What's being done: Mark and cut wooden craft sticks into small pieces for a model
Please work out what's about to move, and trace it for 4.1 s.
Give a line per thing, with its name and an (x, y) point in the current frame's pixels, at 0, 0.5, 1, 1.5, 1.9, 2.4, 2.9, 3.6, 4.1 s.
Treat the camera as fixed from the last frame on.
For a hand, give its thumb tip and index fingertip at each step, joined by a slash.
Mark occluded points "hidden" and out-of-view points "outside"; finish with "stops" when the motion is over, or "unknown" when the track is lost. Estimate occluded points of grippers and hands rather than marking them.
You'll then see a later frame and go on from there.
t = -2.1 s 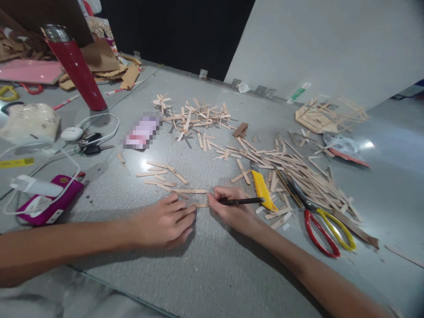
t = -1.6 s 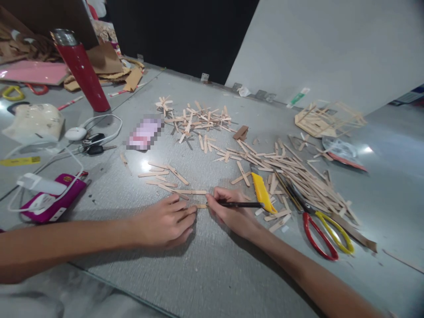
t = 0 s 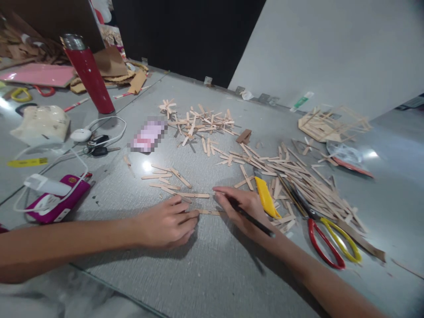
black pen: (247, 216) (242, 210) stops
right hand: (215, 196)/(216, 206) (206, 202)/(222, 219) (208, 203)/(225, 218) (214, 204)/(230, 214) (215, 204)/(231, 214) (210, 201)/(224, 217) (209, 201)/(224, 217) (211, 203)/(228, 214) (208, 201)/(223, 218)

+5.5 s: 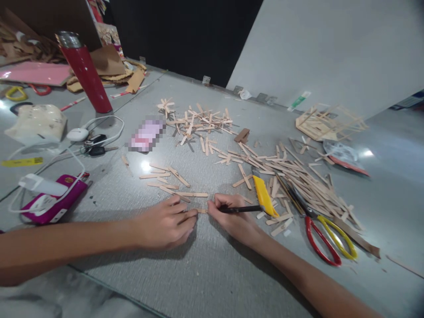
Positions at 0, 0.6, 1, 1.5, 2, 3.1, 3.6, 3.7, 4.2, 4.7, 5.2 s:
black pen: (238, 209) (246, 205) (246, 210) (235, 230) (220, 188) stops
yellow utility knife: (263, 195) (263, 195) (263, 195) (263, 195) (262, 191) (282, 220) (271, 240) (266, 240) (270, 248) (271, 245) (268, 245)
wooden craft stick: (203, 212) (202, 210) (201, 208) (200, 211) (201, 205) (215, 217) (218, 223) stops
left hand: (192, 226)/(194, 222) (193, 225)/(193, 221) (189, 208)/(186, 214) (186, 203)/(185, 209) (186, 215)/(191, 212) (206, 239)/(219, 223) (208, 244)/(218, 225) stops
right hand: (208, 203)/(225, 214) (208, 195)/(222, 209) (207, 197)/(221, 210) (214, 201)/(210, 202) (262, 190)/(262, 191) (247, 204)/(250, 211) (225, 214)/(227, 218) (225, 214)/(223, 215) (224, 217)/(226, 224) (226, 214)/(227, 227) (225, 214)/(226, 228)

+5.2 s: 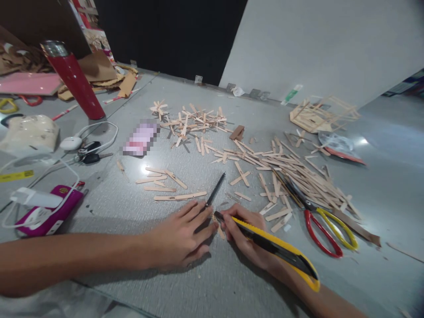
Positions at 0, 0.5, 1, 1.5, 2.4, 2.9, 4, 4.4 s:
yellow utility knife: (267, 243) (260, 250) (265, 260) (265, 248) (260, 258) (268, 248) (262, 256) (269, 251)

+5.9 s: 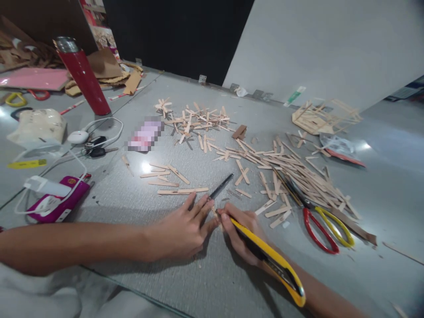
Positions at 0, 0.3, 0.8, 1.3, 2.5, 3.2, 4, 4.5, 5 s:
yellow utility knife: (263, 250) (265, 243) (258, 246) (262, 247) (263, 240) (259, 240) (271, 244) (276, 240) (268, 240)
wooden craft stick: (217, 216) (218, 217) (217, 216) (217, 217) (217, 217) (218, 218) (217, 223) (211, 207) (226, 205)
left hand: (206, 241)/(219, 214) (205, 241)/(219, 216) (205, 240)/(218, 216) (206, 240)/(218, 216) (206, 243)/(219, 216) (206, 239)/(221, 213) (203, 229)/(216, 215) (195, 203)/(196, 211) (211, 220)/(208, 223)
right hand: (220, 215)/(227, 230) (224, 209)/(224, 221) (220, 211)/(223, 223) (221, 212)/(226, 227) (222, 209)/(220, 219) (219, 209)/(226, 223) (225, 212)/(221, 221) (234, 203)/(227, 207) (230, 206)/(226, 212)

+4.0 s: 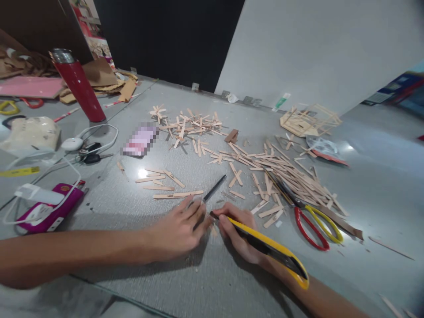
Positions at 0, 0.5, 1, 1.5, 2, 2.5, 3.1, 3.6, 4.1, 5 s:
yellow utility knife: (262, 242) (267, 237) (260, 238) (258, 238) (258, 240) (256, 241) (218, 231) (218, 236) stops
red and yellow handled scissors: (302, 209) (302, 209) (302, 209) (302, 209) (302, 209) (302, 209) (302, 209) (307, 201) (311, 192) (315, 260)
wooden craft stick: (212, 225) (205, 209) (217, 204) (218, 213) (224, 218) (224, 219) (213, 201) (209, 189) (208, 189) (298, 187)
left hand: (199, 232)/(211, 217) (190, 205)/(191, 214) (203, 220)/(201, 223) (205, 228)/(205, 236) (205, 233)/(203, 245) (204, 233)/(204, 245) (199, 213)/(194, 221) (200, 200)/(194, 208) (192, 194)/(194, 201) (278, 190)/(266, 204)
right hand: (219, 213)/(216, 222) (227, 204)/(222, 208) (224, 208)/(220, 213) (223, 209)/(218, 212) (221, 212)/(216, 214) (221, 212)/(217, 213) (226, 205)/(212, 192) unknown

